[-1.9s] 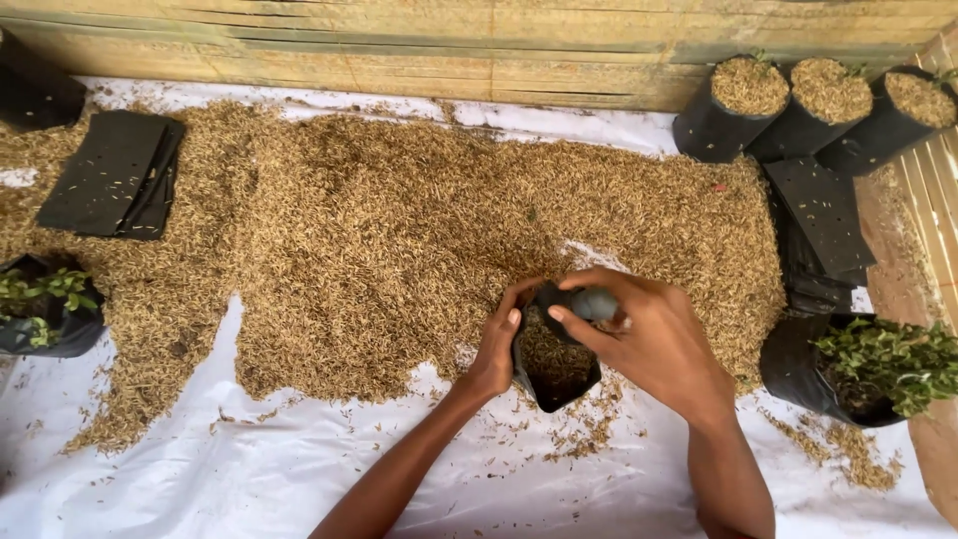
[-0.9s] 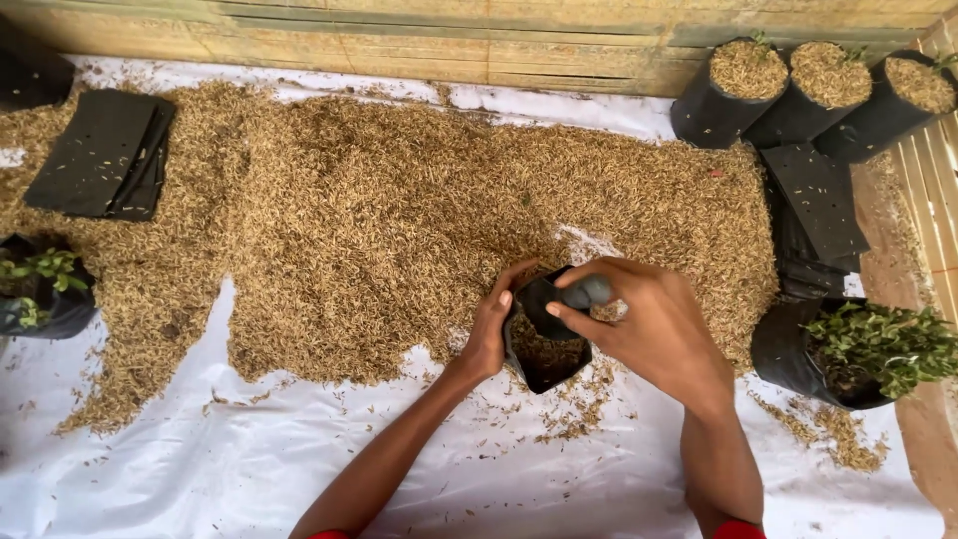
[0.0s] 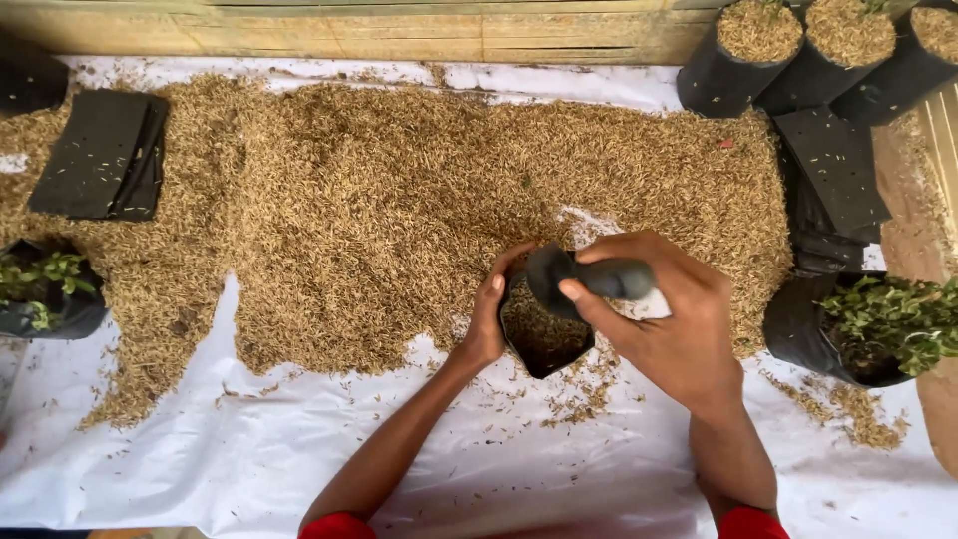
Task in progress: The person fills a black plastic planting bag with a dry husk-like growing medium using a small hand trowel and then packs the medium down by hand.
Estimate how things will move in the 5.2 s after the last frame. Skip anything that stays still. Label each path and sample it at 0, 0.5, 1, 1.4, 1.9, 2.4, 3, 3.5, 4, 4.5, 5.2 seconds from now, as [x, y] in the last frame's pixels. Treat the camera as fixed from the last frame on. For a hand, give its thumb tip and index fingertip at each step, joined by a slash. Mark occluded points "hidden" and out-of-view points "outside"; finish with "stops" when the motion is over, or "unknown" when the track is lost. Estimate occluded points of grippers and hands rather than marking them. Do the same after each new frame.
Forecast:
small black hand trowel: [584, 280] [543, 286] [592, 283] [582, 295] [566, 293] [593, 280] [597, 274] [591, 295] [595, 289] [590, 271] [597, 292]
right hand: [571, 285]/[584, 261] [544, 301]/[554, 281] [586, 288]/[600, 278] [573, 310]/[577, 292] [561, 305]/[576, 302] [580, 281]/[608, 274] [595, 291]/[609, 265] [602, 311]/[607, 292] [604, 307]/[611, 299] [595, 281]/[605, 249] [590, 301]/[601, 268]

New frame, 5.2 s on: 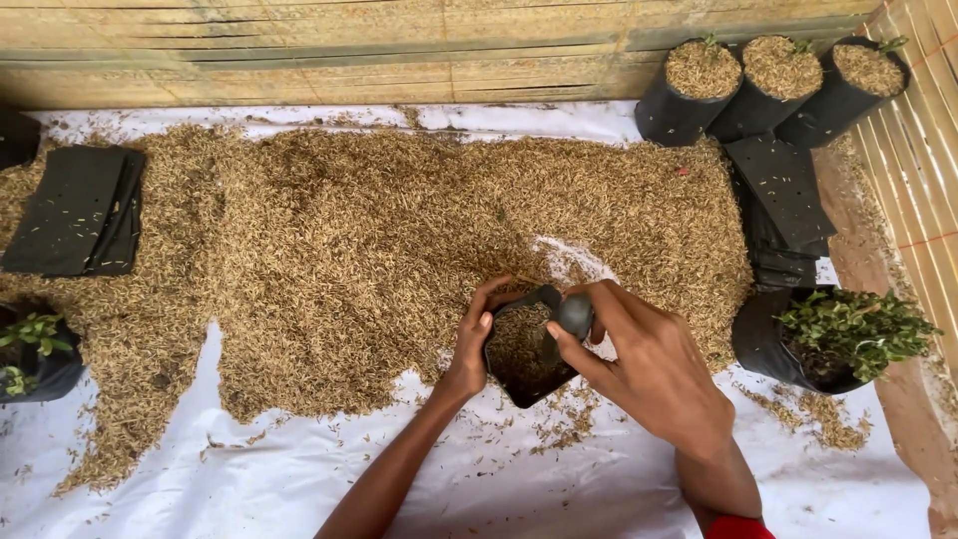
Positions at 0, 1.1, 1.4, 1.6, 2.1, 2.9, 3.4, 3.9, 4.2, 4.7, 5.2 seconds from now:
small black hand trowel: [567, 322] [556, 304] [542, 313] [548, 315] [552, 323] [554, 327] [539, 349] [558, 325] [556, 316] [543, 326] [543, 329]
right hand: [562, 331]/[570, 299] [565, 315]/[560, 282] [568, 329]/[541, 297] [575, 336]/[546, 297] [537, 325]/[538, 326] [544, 332]/[535, 309] [537, 358]/[537, 345] [549, 332]/[546, 315] [556, 318]/[552, 299] [544, 336]/[537, 321] [535, 340]/[551, 318]

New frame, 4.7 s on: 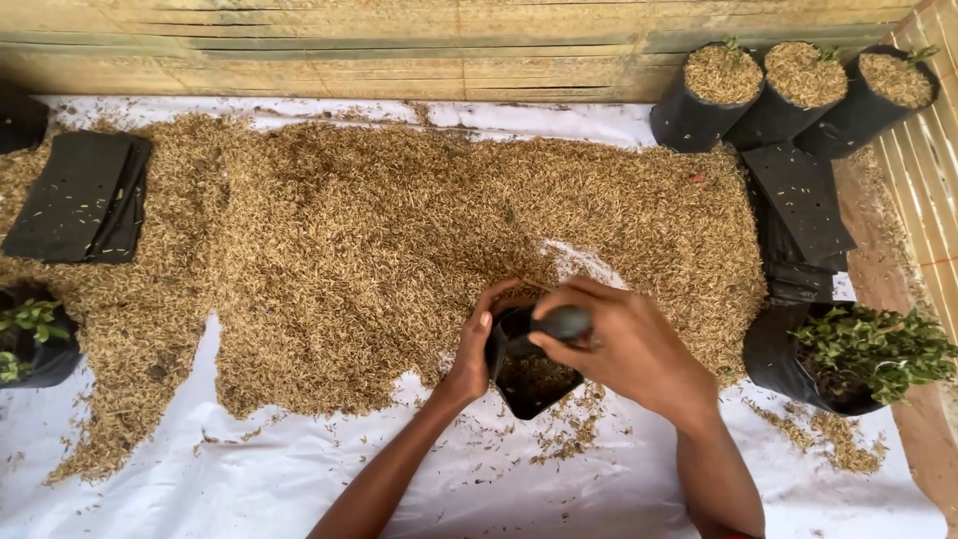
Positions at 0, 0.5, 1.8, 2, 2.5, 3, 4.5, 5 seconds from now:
small black hand trowel: [548, 328] [547, 331] [549, 326] [566, 324] [556, 321] [566, 316] [558, 350] [581, 359]
left hand: [485, 311]/[522, 276] [490, 311]/[528, 275] [486, 341]/[512, 297] [484, 339]/[509, 297] [492, 337]/[512, 295] [496, 339]/[510, 295] stops
right hand: [548, 339]/[542, 323] [539, 342]/[556, 321] [538, 327]/[562, 341] [562, 319]/[578, 340] [541, 315]/[568, 336] [568, 313]/[580, 308] [556, 371]/[547, 360] [582, 367]/[579, 348]

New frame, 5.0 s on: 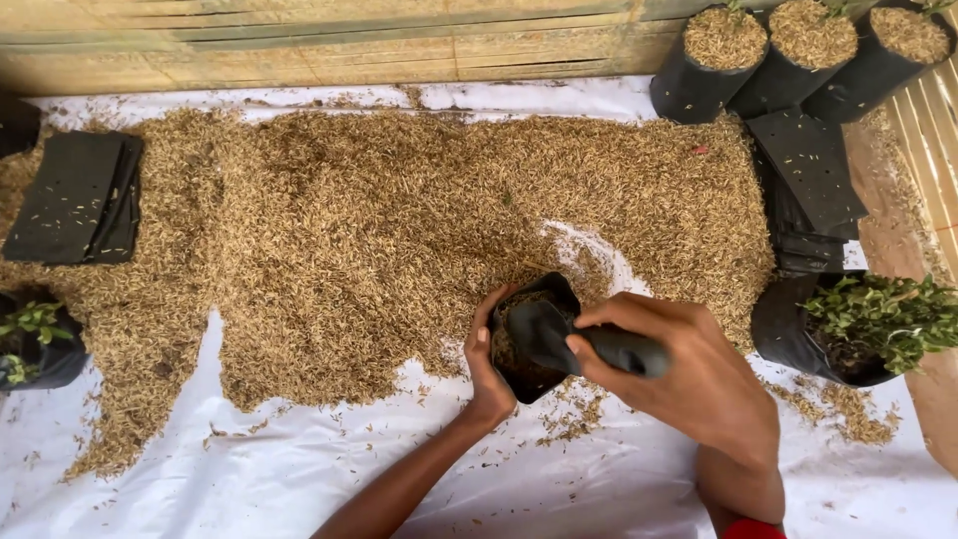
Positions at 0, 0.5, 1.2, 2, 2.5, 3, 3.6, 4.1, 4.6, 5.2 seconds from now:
small black hand trowel: [584, 343] [552, 337] [557, 330] [551, 304] [557, 317] [579, 311] [541, 304] [552, 317] [565, 336] [553, 312]
left hand: [492, 331]/[512, 285] [480, 327]/[511, 287] [494, 330]/[518, 289] [488, 329]/[518, 293] [486, 324]/[505, 281] [480, 320]/[494, 276] [490, 319]/[507, 275] [485, 328]/[502, 282] stops
right hand: [585, 351]/[581, 332] [559, 350]/[549, 343] [566, 350]/[549, 325] [555, 307]/[555, 302] [561, 323]/[558, 309] [589, 329]/[598, 297] [554, 314]/[551, 285] [557, 338]/[546, 297] [564, 357]/[570, 314] [557, 327]/[561, 293]

